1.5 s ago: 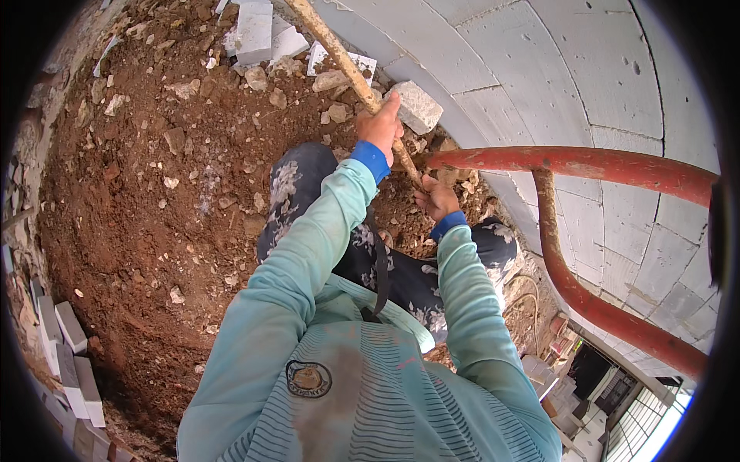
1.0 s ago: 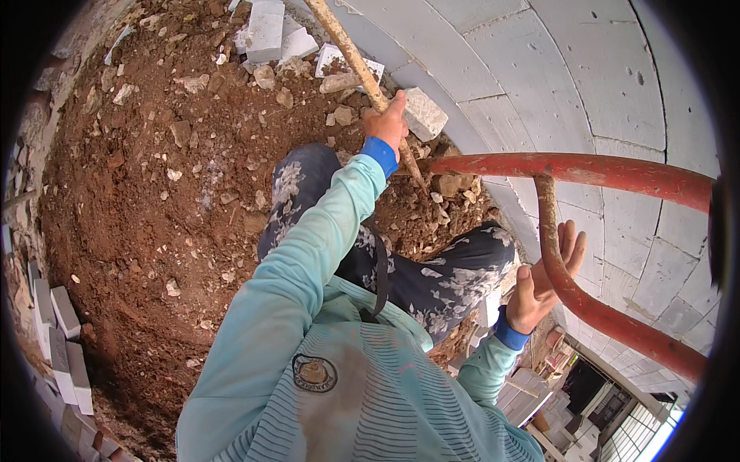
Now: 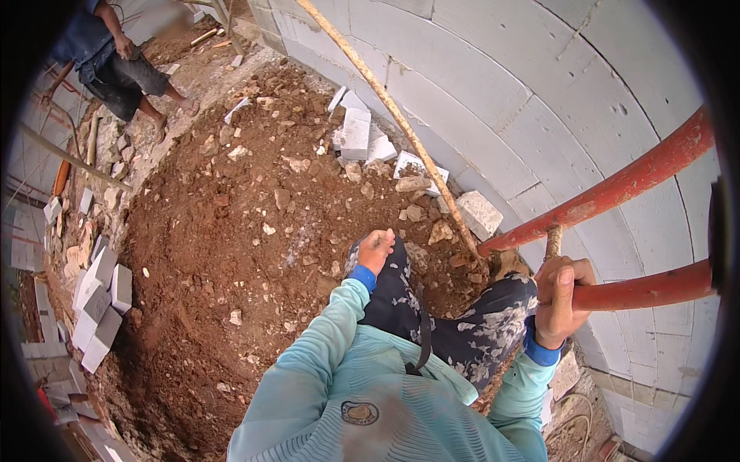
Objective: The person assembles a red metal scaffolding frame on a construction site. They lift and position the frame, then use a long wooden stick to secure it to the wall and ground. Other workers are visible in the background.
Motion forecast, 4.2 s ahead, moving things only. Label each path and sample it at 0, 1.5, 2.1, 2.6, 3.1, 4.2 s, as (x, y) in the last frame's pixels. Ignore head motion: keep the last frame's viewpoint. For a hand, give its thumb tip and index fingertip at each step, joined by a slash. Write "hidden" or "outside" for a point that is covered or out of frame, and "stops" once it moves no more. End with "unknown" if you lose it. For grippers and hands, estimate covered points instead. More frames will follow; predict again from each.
red metal scaffolding frame: (619, 188) (616, 202) (606, 197) (600, 196) (593, 196) (676, 82)
left hand: (390, 230)/(393, 238) (348, 266)/(342, 266) (345, 267)/(338, 267) (334, 278)/(329, 281) (343, 285)/(334, 287) unknown
right hand: (567, 268)/(558, 282) (550, 252)/(546, 258) (699, 206)/(689, 146) unknown

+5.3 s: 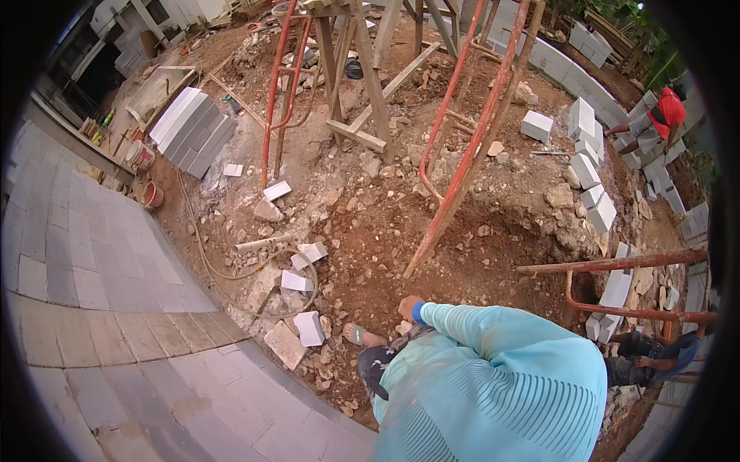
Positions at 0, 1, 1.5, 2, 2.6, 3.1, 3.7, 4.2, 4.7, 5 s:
long folded rusty cross brace: (239, 102) (239, 102) (239, 102) (239, 102) (239, 102) (239, 102) (246, 111) (243, 115) (232, 102) (221, 100)
left hand: (341, 421)/(347, 419) (268, 292)/(275, 292) (247, 236)/(253, 235) (213, 210)/(220, 211) (190, 153)/(194, 157) (205, 115)/(206, 119) (249, 110)/(250, 120) (252, 109)/(253, 118) (233, 94)/(238, 101) (223, 87)/(224, 90)
right hand: (404, 317)/(406, 315) (399, 244)/(404, 244) (340, 149)/(340, 152) (284, 161)/(286, 166) (275, 155)/(273, 158) (256, 121)/(257, 125) (267, 136)/(280, 133) (265, 136)/(274, 137) (238, 111)/(246, 114) (218, 99)/(225, 100)

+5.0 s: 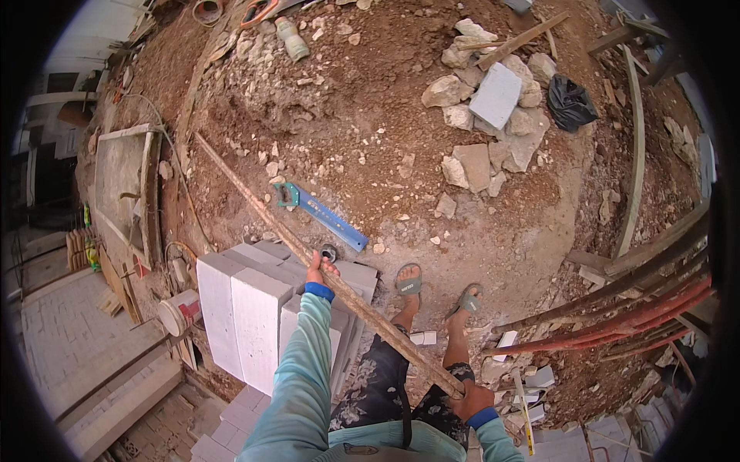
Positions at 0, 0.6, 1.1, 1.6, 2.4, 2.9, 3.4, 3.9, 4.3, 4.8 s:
long folded rusty cross brace: (318, 266) (381, 339) (451, 333) hidden hidden hidden hidden hidden hidden hidden
left hand: (310, 249)/(324, 258) (368, 315)/(379, 333) outside unknown
right hand: (448, 401)/(462, 390) (499, 452)/(514, 443) (502, 422)/(520, 418) outside/(552, 461) unknown

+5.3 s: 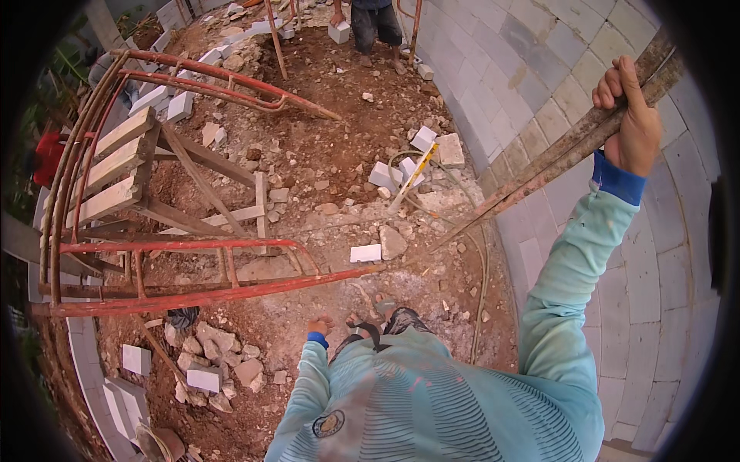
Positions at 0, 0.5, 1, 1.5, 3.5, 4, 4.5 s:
long folded rusty cross brace: (590, 134) (580, 140) (587, 129) (584, 125) outside outside outside
left hand: (324, 312)/(328, 313) (320, 330)/(323, 330) (322, 325)/(326, 325) (341, 289)/(346, 291) (286, 227)/(294, 229) (291, 201)/(296, 203) (296, 125)/(297, 126)
right hand: (624, 62)/(612, 69) (623, 63)/(607, 64) (629, 67)/(609, 58) (628, 85)/(612, 73) outside outside outside

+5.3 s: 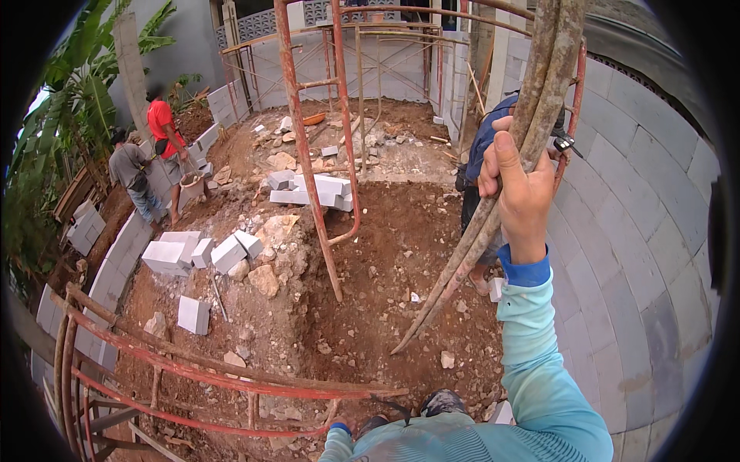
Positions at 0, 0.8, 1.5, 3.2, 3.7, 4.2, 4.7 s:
long folded rusty cross brace: (526, 144) (441, 57) (460, 76) (537, 180) (447, 182) (394, 211) (395, 205)
left hand: (338, 415)/(346, 414) (367, 343)/(371, 345) (382, 300)/(378, 301) (473, 340)/(458, 342) (453, 413)/(440, 420) (456, 424)/(445, 432) (443, 438)/(427, 441)
right hand: (504, 133)/(495, 126) (431, 82)/(429, 83) (455, 89)/(453, 82) (604, 54)/(566, 25) (581, 243)/(536, 211) (460, 306)/(443, 294) (445, 309)/(441, 304)

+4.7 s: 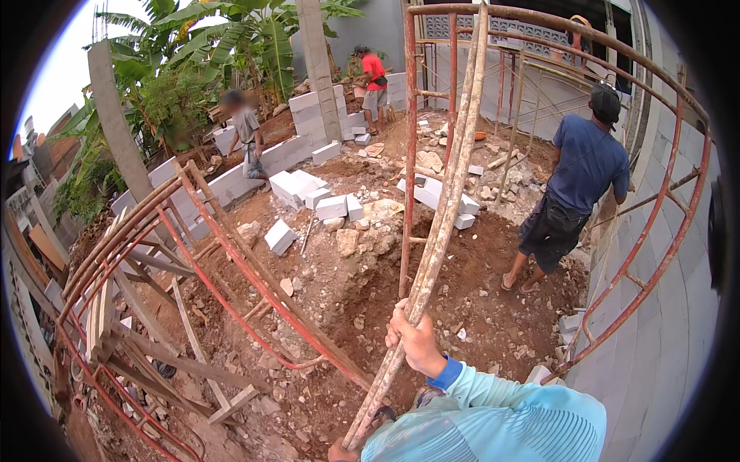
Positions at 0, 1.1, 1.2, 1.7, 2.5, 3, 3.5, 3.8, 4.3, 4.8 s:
long folded rusty cross brace: (445, 219) (465, 245) (464, 242) (471, 209) (479, 178) (490, 169) (502, 158) (508, 160) (505, 161) (508, 179)
left hand: (355, 447)/(344, 439) (370, 432)/(364, 431) (377, 421)/(371, 420) (407, 362)/(397, 361) (429, 299)/(421, 301) (441, 275)/(435, 274) (467, 247)/(459, 247) (479, 230)/(474, 229) (485, 223)/(480, 224) (493, 212)/(487, 215)
right hand: (396, 312)/(399, 307) (441, 281)/(445, 279) (444, 273)/(447, 271) (463, 210)/(467, 210) (472, 173)/(476, 174) (483, 163)/(487, 164) (496, 155)/(499, 157) (499, 164)/(501, 166) (506, 154)/(504, 158) (497, 187)/(491, 196)

